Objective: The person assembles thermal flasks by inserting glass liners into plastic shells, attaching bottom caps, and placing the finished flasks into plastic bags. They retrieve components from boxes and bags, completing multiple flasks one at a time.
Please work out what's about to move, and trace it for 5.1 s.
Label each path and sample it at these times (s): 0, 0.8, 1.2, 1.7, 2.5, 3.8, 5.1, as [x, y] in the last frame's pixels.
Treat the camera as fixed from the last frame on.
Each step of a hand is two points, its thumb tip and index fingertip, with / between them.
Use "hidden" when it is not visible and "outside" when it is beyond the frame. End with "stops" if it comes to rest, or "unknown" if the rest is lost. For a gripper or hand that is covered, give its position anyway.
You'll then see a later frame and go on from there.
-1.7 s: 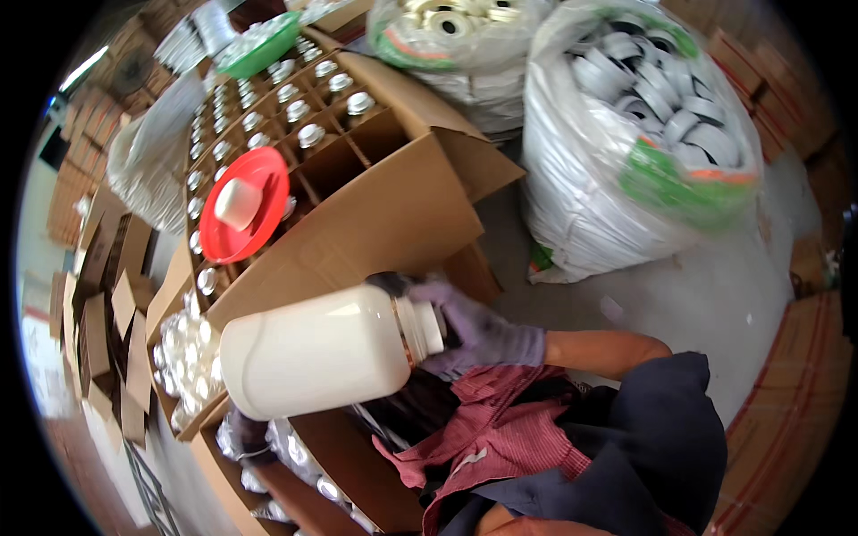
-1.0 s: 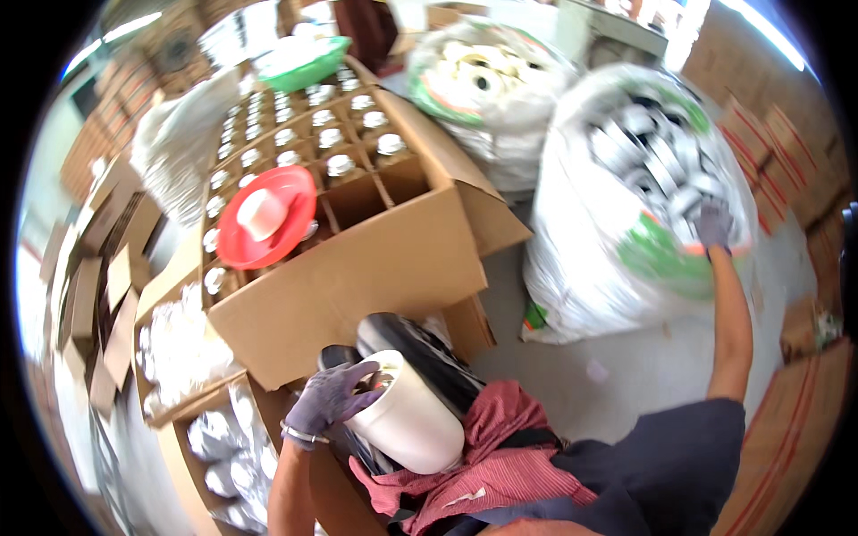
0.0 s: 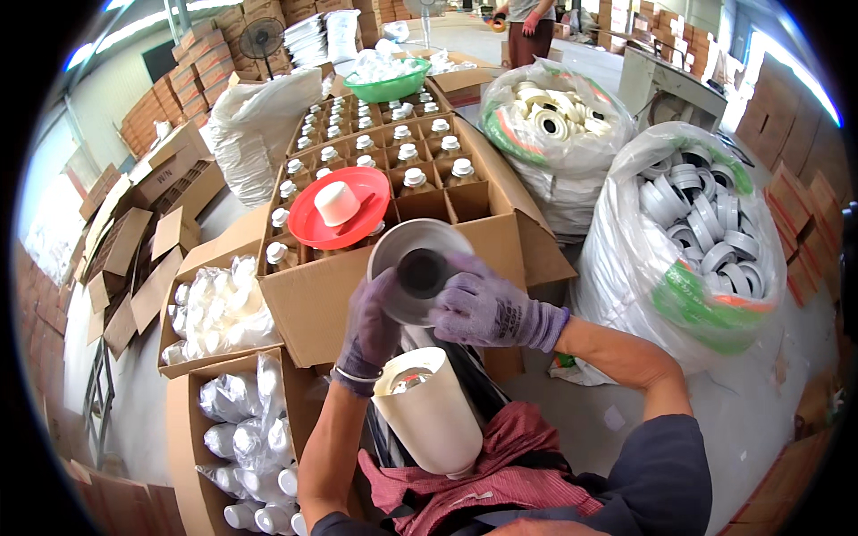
cream thermal flask with handle: [432, 413] [432, 413] [432, 413] [432, 413] [435, 417] [478, 429] hidden
gray bottom cap with black center: [421, 272] [344, 278] [377, 280] [392, 297] [416, 371] [513, 372] hidden
left hand: [407, 299]/[401, 269] [337, 284]/[331, 280] [390, 316]/[351, 280] [420, 353]/[398, 298] [397, 381]/[396, 352] [425, 419]/[438, 423] unknown
right hand: [452, 324]/[439, 318] [377, 301]/[371, 276] [383, 266]/[374, 238] [403, 297]/[386, 294] [417, 333]/[398, 346] [523, 415]/[508, 350] [533, 172]/[546, 145]

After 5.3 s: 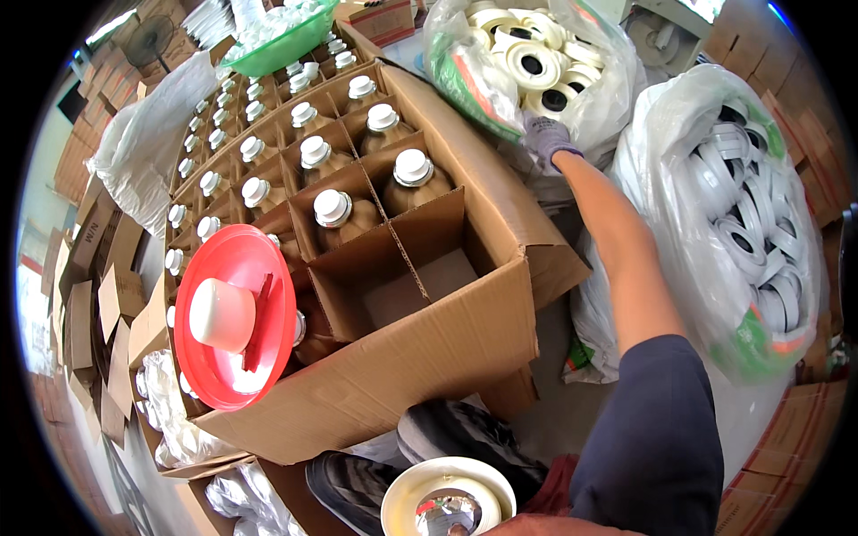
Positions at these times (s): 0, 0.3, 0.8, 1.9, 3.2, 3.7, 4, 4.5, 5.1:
sack of cream bottom caps: [534, 75] [540, 81] [541, 105] stops
cream bottom cap with black center: [532, 66] [532, 66] [498, 169] [519, 514] [560, 445] [551, 408] [534, 413] [522, 443] [498, 417]
right hand: [524, 138]/[529, 120] [548, 189]/[545, 186] [509, 195]/[514, 179] outside/[508, 524] [534, 469]/[488, 438] [517, 419]/[482, 399] [505, 410]/[466, 409] [503, 511]/[445, 457] [481, 481]/[431, 406]

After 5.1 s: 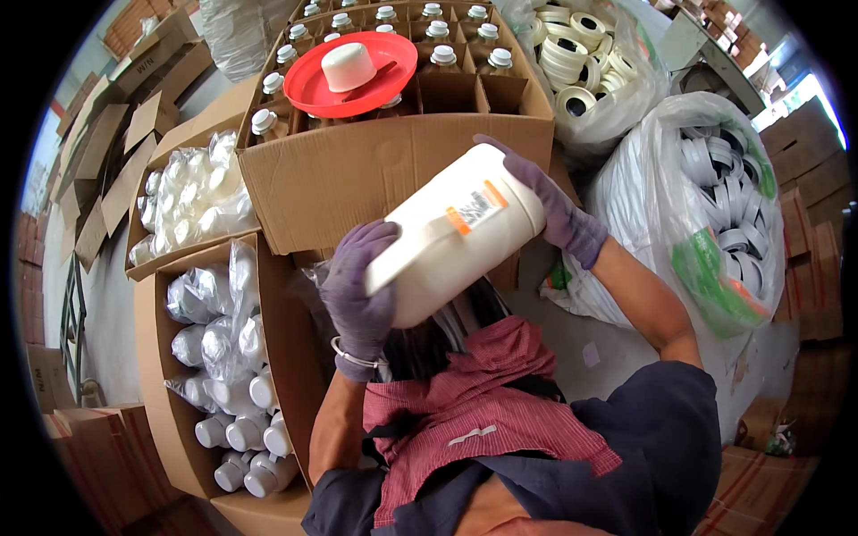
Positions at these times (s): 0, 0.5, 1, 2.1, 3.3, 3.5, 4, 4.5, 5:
cream thermal flask with handle: [445, 239] [437, 240] [437, 247] [222, 182] [280, 187] [274, 190] [277, 188] [364, 295] [341, 307]
cream bottom cap with black center: [513, 188] [506, 191] [506, 192] [152, 159] [206, 176] [200, 181] [204, 178] [389, 236] [357, 260]
cream cup lid: [349, 66] [349, 66] [349, 66] [333, 64] [355, 214] [360, 221] [362, 213] [319, 374] hidden
red two-pronged wrench: [382, 72] [382, 72] [382, 72] [382, 72] [382, 72] [382, 72] [382, 72] [373, 87] [405, 227]
left hand: [382, 263]/[386, 241] [382, 261]/[387, 244] [361, 248]/[370, 238] [265, 231]/[235, 213] [287, 240]/[292, 211] [293, 241]/[290, 215] [277, 246]/[288, 215] [284, 296]/[294, 287] [315, 282]/[330, 281]
right hand: [511, 172]/[478, 147] [504, 184]/[460, 159] [512, 183]/[459, 150] [331, 87]/[314, 42] [358, 238]/[363, 175] [373, 196]/[364, 200] [363, 237]/[374, 173] [378, 74]/[373, 67] [388, 219]/[365, 213]

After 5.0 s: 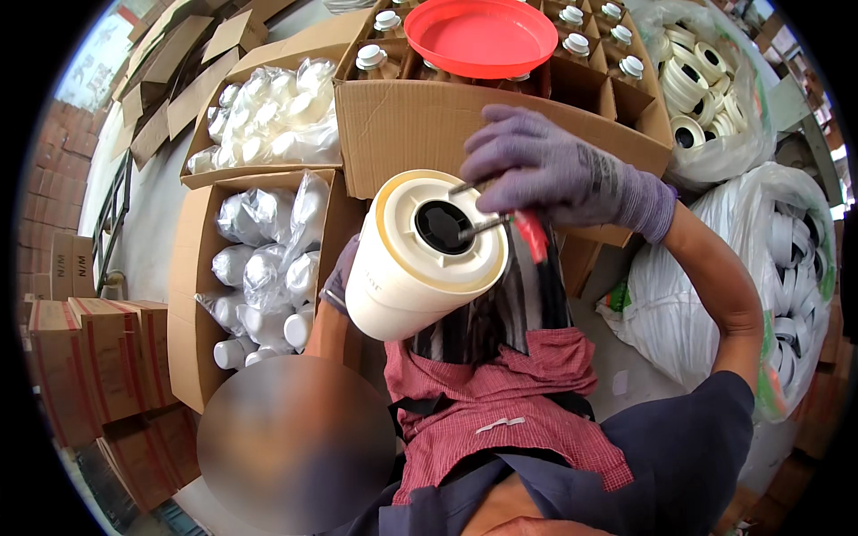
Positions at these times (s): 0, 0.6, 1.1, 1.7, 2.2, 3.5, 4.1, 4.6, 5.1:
cream thermal flask with handle: [409, 268] [414, 274] [416, 279] [399, 241] [511, 332] [511, 332] [511, 332] [511, 332] [399, 395]
cream bottom cap with black center: [442, 228] [463, 259] [467, 266] [456, 283] hidden hidden hidden hidden hidden
cream cup lid: hidden hidden hidden [303, 178] [518, 243] [518, 243] [518, 243] [518, 243] [310, 372]
red two-pronged wrench: [520, 218] [510, 265] [521, 283] [578, 122] [508, 50] stops
clear plastic bag: hidden hidden hidden hidden [386, 245] [400, 37] [470, 192] [523, 304] [399, 383]
left hand: [393, 239]/[408, 240] [419, 231]/[435, 235] [418, 231]/[434, 231] [331, 176]/[329, 170] [441, 288]/[431, 267] [418, 118]/[426, 104] [442, 267]/[455, 268] [452, 390]/[459, 391] [372, 416]/[375, 392]
right hand: [510, 206]/[490, 193] [521, 252]/[489, 245] [512, 254]/[499, 242] [550, 142]/[564, 127] [514, 58]/[513, 47] [432, 154]/[458, 69] [562, 215]/[567, 207] [557, 409]/[556, 406] [530, 378]/[529, 375]

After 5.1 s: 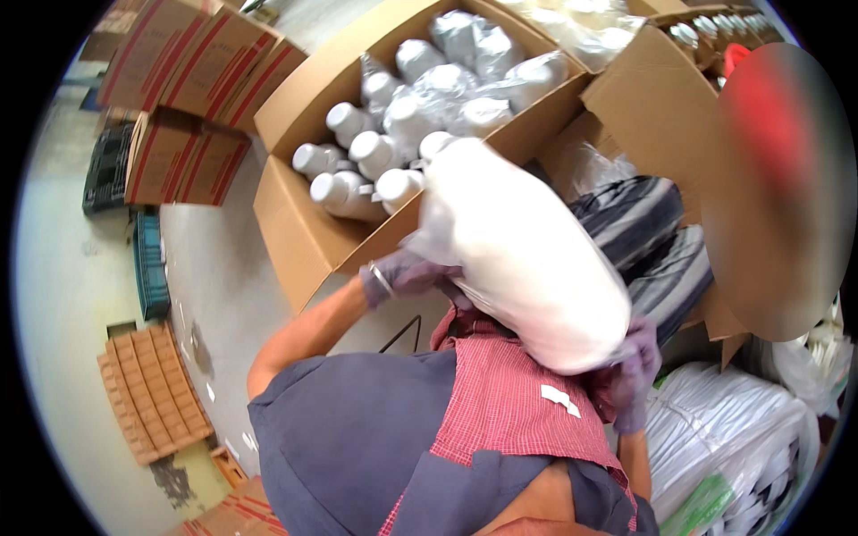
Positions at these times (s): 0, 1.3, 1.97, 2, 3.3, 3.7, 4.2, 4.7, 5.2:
cream thermal flask with handle: [530, 261] [363, 229] [366, 211] stops
clear plastic bag: [523, 255] [362, 228] [366, 211] stops
light gray flask shell: [354, 197] [354, 197] [343, 191] [371, 176] [690, 206] [666, 274] [655, 283] [648, 287] [648, 287]
light gray cup lid: [328, 190] [328, 190] [317, 190] [345, 173] hidden [774, 108] [778, 116] stops
silver glass liner with white stopper: hidden hidden hidden hidden hidden [821, 242] [807, 241] hidden [790, 193]
left hand: [461, 261]/[478, 246] [384, 199]/[388, 187] [360, 206]/[366, 192] [373, 204]/[376, 189] [620, 227]/[631, 210] [654, 225]/[683, 209] [671, 237]/[668, 255] [741, 201]/[753, 165] [748, 154]/[760, 74]
right hand: [614, 353]/[609, 351] [565, 255]/[562, 238] [551, 248]/[551, 235] [555, 249]/[556, 236] unknown

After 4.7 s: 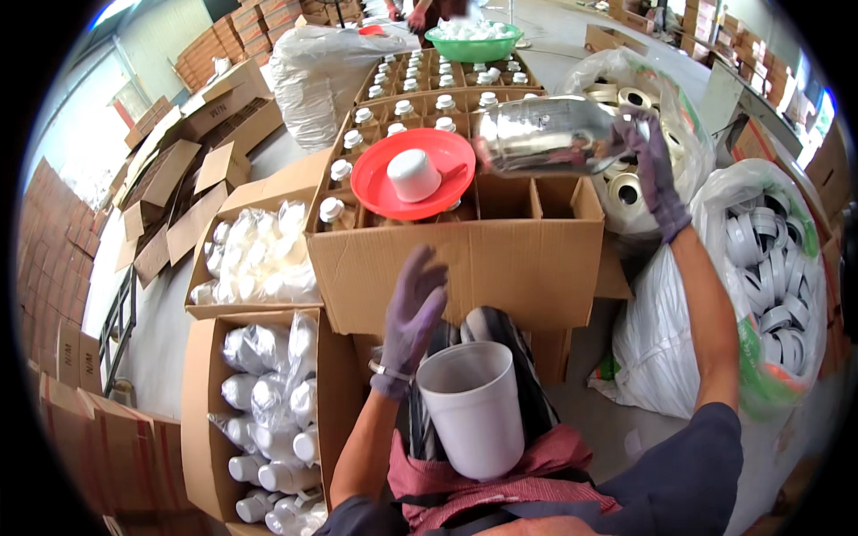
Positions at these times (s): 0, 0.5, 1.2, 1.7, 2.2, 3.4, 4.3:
light gray flask shell: [472, 410] [472, 410] [451, 437] [410, 428] [439, 395] [454, 359] [435, 339]
silver glass liner with white stopper: [552, 135] [433, 263] [386, 391] [409, 384] [441, 374] [478, 333] [457, 303]
left hand: [441, 294]/[425, 252] [391, 288]/[335, 225] [385, 405]/[367, 362] [376, 427]/[372, 400] [441, 402]/[450, 370] [431, 359]/[442, 338] [426, 374]/[437, 360]
right hand: [622, 128]/[617, 117] [528, 251]/[509, 249] [532, 193]/[529, 174] [474, 488]/[452, 417] [458, 446]/[415, 351] [472, 408]/[473, 308] [377, 333]/[380, 238]

